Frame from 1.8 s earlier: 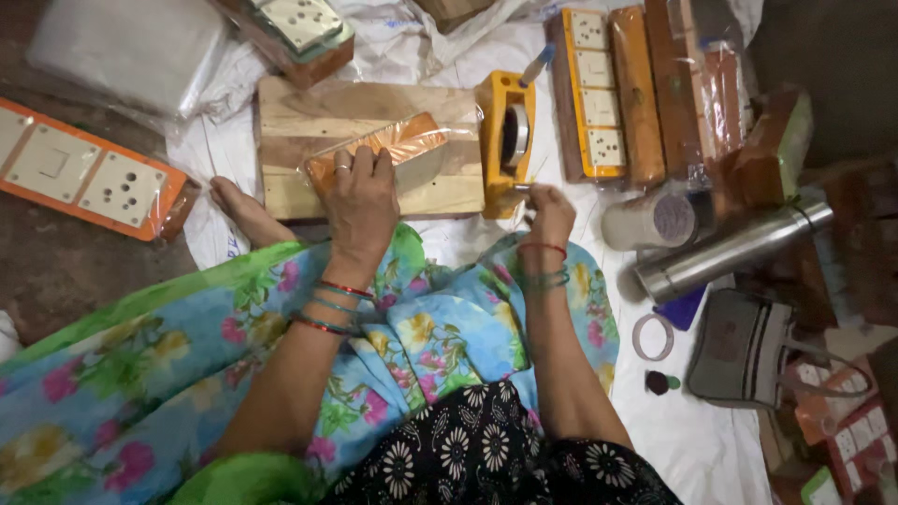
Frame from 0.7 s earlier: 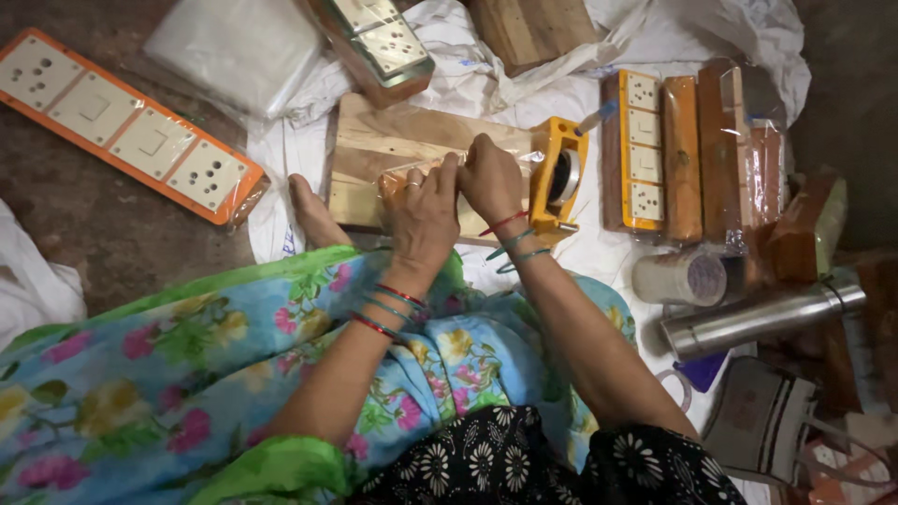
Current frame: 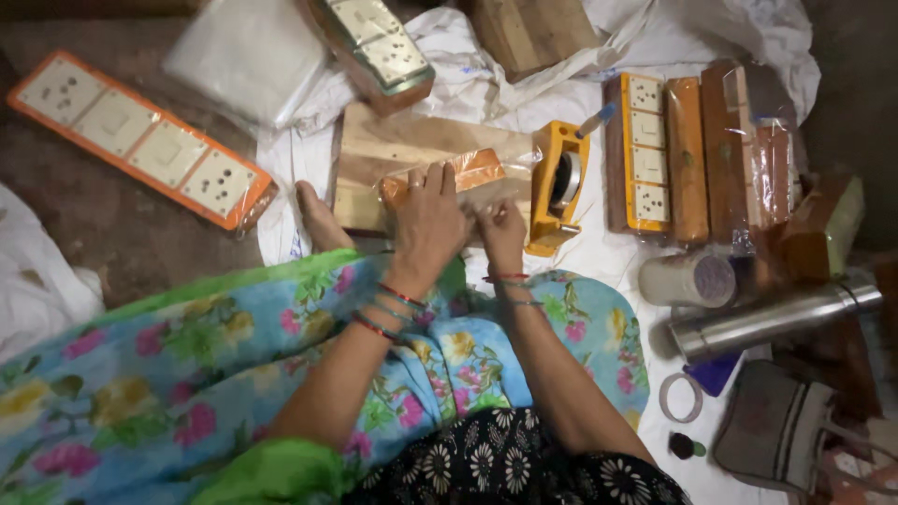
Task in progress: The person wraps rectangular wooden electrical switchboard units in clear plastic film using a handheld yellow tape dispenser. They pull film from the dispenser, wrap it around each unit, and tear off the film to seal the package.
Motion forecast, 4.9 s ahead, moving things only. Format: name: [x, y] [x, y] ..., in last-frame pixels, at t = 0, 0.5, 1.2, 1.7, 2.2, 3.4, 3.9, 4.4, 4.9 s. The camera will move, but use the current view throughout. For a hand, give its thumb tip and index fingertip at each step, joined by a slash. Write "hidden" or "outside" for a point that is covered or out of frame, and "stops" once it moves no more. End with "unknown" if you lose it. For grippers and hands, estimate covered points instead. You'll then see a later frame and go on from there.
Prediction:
left hand: [464, 209]/[448, 166] [362, 178]/[367, 171] [395, 221]/[392, 193] [410, 204]/[407, 201] [411, 200]/[406, 195] [404, 212]/[407, 179] [419, 218]/[400, 177] [481, 183]/[476, 132] [489, 194]/[500, 152]
right hand: [479, 207]/[489, 212] [440, 210]/[442, 153] [442, 203]/[456, 145] [579, 217]/[576, 214] [579, 235]/[572, 246] [427, 177]/[440, 173] [445, 225]/[459, 235] [585, 211]/[584, 209] [587, 228]/[583, 230]

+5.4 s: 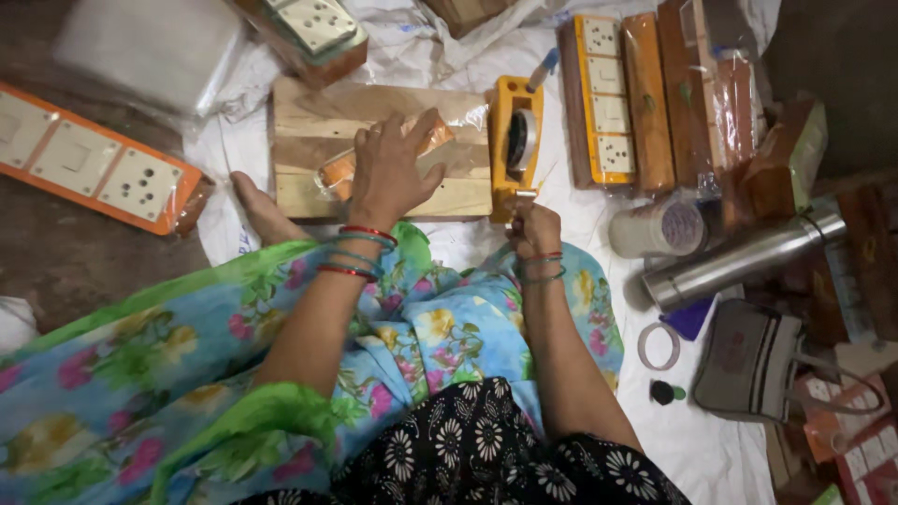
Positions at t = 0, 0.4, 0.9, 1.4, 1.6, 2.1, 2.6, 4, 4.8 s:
small orange switchboard in clear plastic wrap: [386, 154] [384, 154] [388, 159] [390, 161] [392, 157] [384, 150] [341, 172] hidden [393, 169]
left hand: [438, 169]/[431, 112] [426, 157]/[405, 73] [421, 145]/[432, 92] [429, 146]/[429, 123] [425, 144]/[428, 121] [423, 160]/[405, 106] [391, 174]/[309, 43] [436, 174]/[426, 126] [321, 124]/[362, 108]
right hand: [516, 212]/[511, 211] [502, 174]/[500, 175] [434, 118]/[449, 114] [444, 135]/[460, 134] [451, 158]/[467, 156] [451, 207]/[462, 208] [484, 174]/[503, 151] [511, 105]/[523, 95] [400, 203]/[378, 154]

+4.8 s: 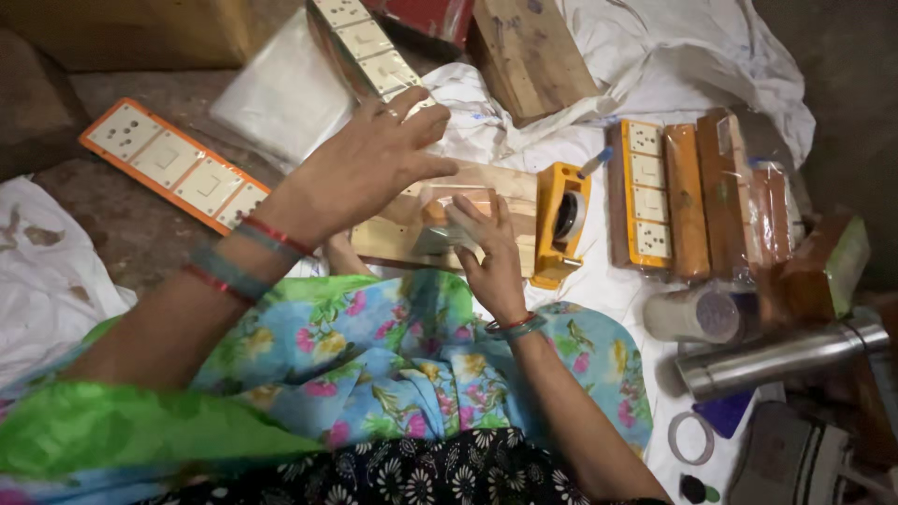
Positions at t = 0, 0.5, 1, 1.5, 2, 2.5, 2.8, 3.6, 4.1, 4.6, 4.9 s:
left hand: [418, 176]/[449, 168] [490, 196]/[490, 196] [484, 202]/[488, 197] [486, 198]/[493, 189] [454, 234]/[464, 213] [463, 199]/[455, 193] [459, 195]/[447, 174] [499, 171]/[499, 137] [451, 210]/[434, 176] [452, 204]/[451, 185] [452, 205]/[459, 193]
right hand: [457, 250]/[449, 207] [453, 257]/[444, 222] [484, 249]/[473, 234] [464, 212]/[478, 165] [483, 200]/[484, 172] [483, 198]/[482, 177] [481, 196]/[481, 175] [470, 210]/[471, 189] [475, 210]/[482, 196] [474, 207]/[467, 199] [464, 209]/[472, 174]

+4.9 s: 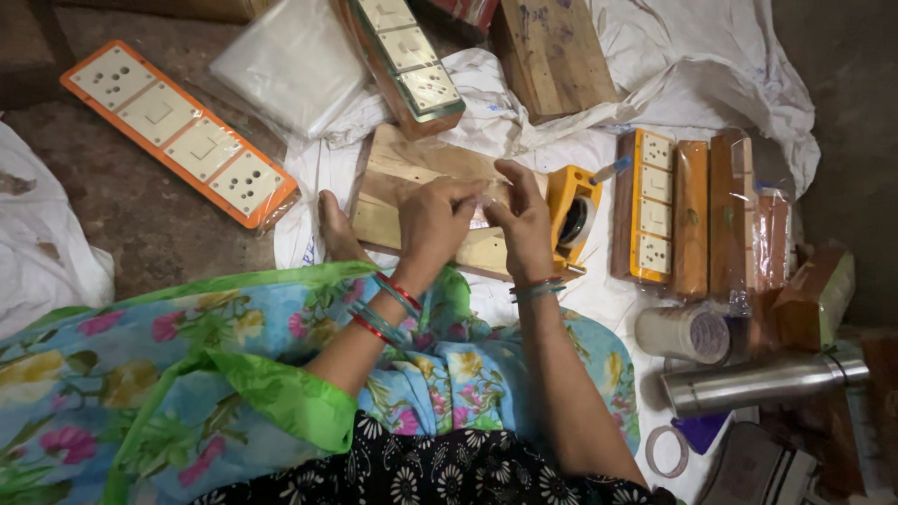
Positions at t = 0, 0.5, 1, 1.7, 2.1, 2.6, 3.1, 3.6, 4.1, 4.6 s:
left hand: [473, 199]/[481, 187] [492, 230]/[488, 160] [478, 238]/[480, 209] [477, 237]/[481, 224] [481, 232]/[483, 219] [481, 232]/[482, 226] [479, 233]/[474, 230] [480, 231]/[480, 222] [480, 234]/[484, 216] [480, 241]/[489, 194]
right hand: [484, 205]/[496, 168] [490, 202]/[482, 196] [511, 262]/[486, 222] [577, 254]/[572, 252] [590, 262]/[588, 270] [544, 276]/[543, 275] [496, 187]/[500, 184] [507, 219]/[522, 208] [474, 246]/[483, 243] [580, 247]/[579, 247]

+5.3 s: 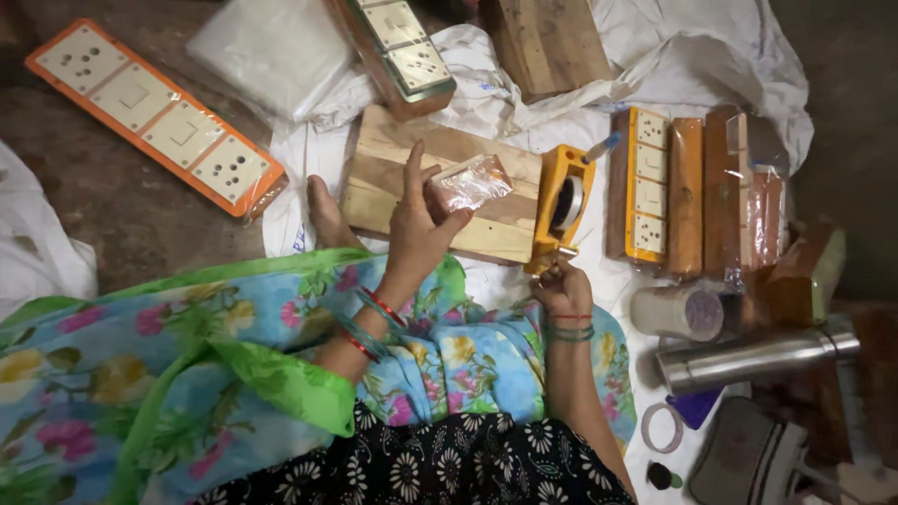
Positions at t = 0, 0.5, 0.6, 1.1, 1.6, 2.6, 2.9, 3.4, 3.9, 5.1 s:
small orange switchboard in clear plastic wrap: [467, 187] [470, 185] [468, 185] [464, 197] [473, 199] [470, 185] [477, 175] [482, 210] [485, 204] [446, 202]
left hand: [468, 212]/[419, 141] [464, 196]/[409, 129] [461, 197]/[409, 129] [466, 199]/[472, 175] [469, 197]/[473, 181] [474, 230]/[431, 151] [476, 207]/[473, 147] [478, 241]/[477, 160] [478, 234]/[500, 198] [434, 228]/[422, 175]
right hand: [555, 257]/[557, 261] [532, 197]/[521, 196] [505, 182]/[497, 180] [479, 184]/[492, 180] [465, 238]/[477, 239] [589, 233]/[587, 238] [561, 258]/[558, 262] [542, 232]/[539, 232] [495, 231]/[519, 233] [478, 246]/[480, 249]

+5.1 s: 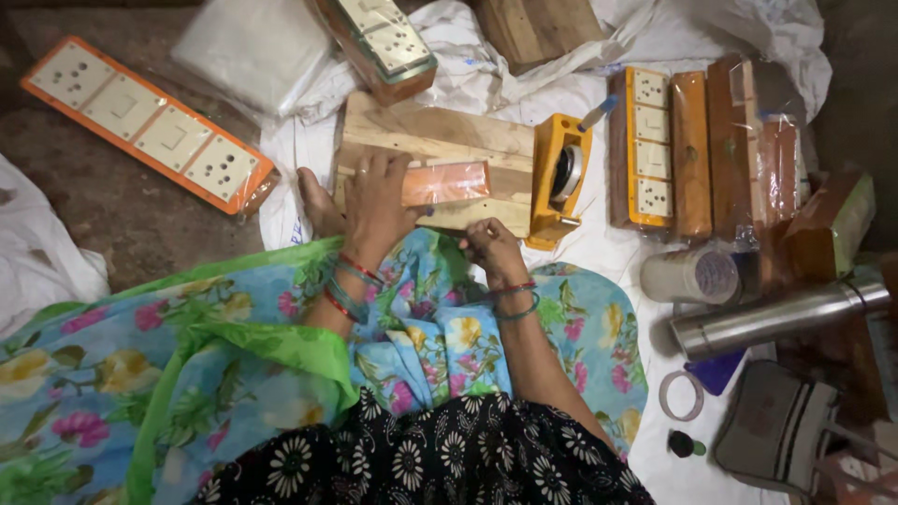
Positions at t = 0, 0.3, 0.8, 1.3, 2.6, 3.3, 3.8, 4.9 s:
small orange switchboard in clear plastic wrap: [432, 185] [425, 180] [435, 188] [429, 189] [451, 171] [445, 181] [451, 170] [448, 187]
left hand: [422, 212]/[406, 159] [404, 209]/[383, 142] [444, 207]/[458, 161] [409, 161]/[384, 171] [444, 211]/[402, 169] [448, 202]/[411, 153] [436, 199]/[433, 171] [422, 157]/[411, 141]
right hand: [472, 228]/[475, 231] [474, 233]/[475, 234] [469, 223]/[502, 189] [511, 210]/[524, 188] [536, 229]/[541, 231] [448, 177]/[456, 166] [458, 195]/[483, 192] [435, 234]/[471, 188]

